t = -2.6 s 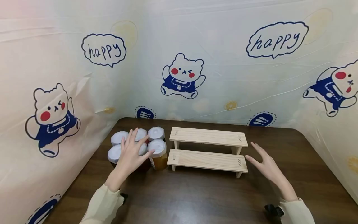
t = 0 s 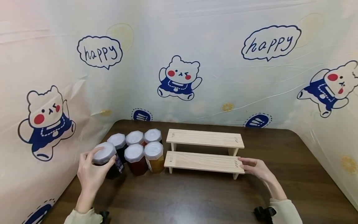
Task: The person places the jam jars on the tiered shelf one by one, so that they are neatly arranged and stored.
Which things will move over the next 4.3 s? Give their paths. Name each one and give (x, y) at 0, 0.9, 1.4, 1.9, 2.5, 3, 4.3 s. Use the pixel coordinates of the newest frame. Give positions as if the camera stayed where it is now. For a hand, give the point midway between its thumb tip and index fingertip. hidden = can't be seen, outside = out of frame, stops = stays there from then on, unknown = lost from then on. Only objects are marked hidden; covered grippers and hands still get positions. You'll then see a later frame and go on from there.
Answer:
dark purple jam jar with white lid: (108, 161) (110, 148) (128, 141) (149, 138) (175, 137) (193, 138) (227, 129)
left hand: (102, 153) (103, 140) (123, 134) (146, 131) (172, 130) (192, 131) (228, 121)

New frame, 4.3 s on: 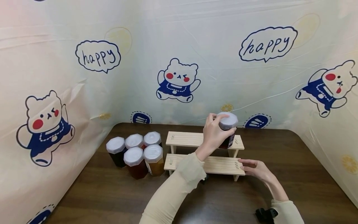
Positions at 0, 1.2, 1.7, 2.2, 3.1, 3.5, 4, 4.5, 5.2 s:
left hand: (227, 123) (229, 122) (221, 125) (213, 131) (181, 144) (168, 147) (153, 152) (141, 156) (134, 158)

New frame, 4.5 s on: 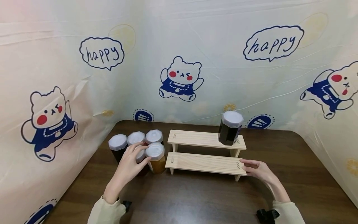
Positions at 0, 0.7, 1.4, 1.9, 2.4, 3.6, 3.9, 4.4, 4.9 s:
red jam jar with white lid: (138, 160) (138, 160) (138, 160) (138, 161) (138, 161) (132, 150) (131, 146) (134, 139) (145, 135)
left hand: (143, 154) (135, 155) (135, 155) (135, 156) (135, 155) (127, 142) (126, 138) (130, 130) (141, 126)

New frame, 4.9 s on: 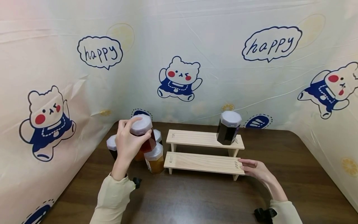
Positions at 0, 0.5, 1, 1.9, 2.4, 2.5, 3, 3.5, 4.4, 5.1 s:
red jam jar with white lid: (143, 134) (154, 133) (167, 132) (192, 131) (198, 128) (199, 128) (204, 127) stops
left hand: (140, 126) (152, 125) (165, 123) (192, 122) (198, 120) (199, 119) (204, 118) (206, 118) (201, 122) (193, 132)

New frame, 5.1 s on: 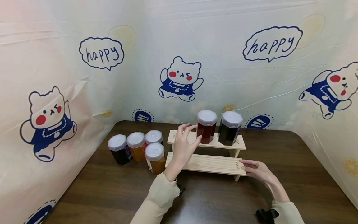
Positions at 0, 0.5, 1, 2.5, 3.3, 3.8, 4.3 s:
left hand: (194, 132) (182, 136) (169, 140) (151, 152) (151, 154) (151, 154) (149, 150)

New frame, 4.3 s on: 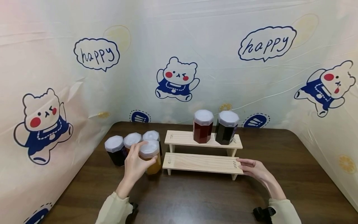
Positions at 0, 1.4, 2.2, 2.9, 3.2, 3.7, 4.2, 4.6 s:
yellow jam jar with white lid: (151, 157) (168, 132) (181, 126) stops
left hand: (146, 151) (165, 124) (177, 118) (180, 118) (176, 119) (168, 124) (156, 130) (140, 133)

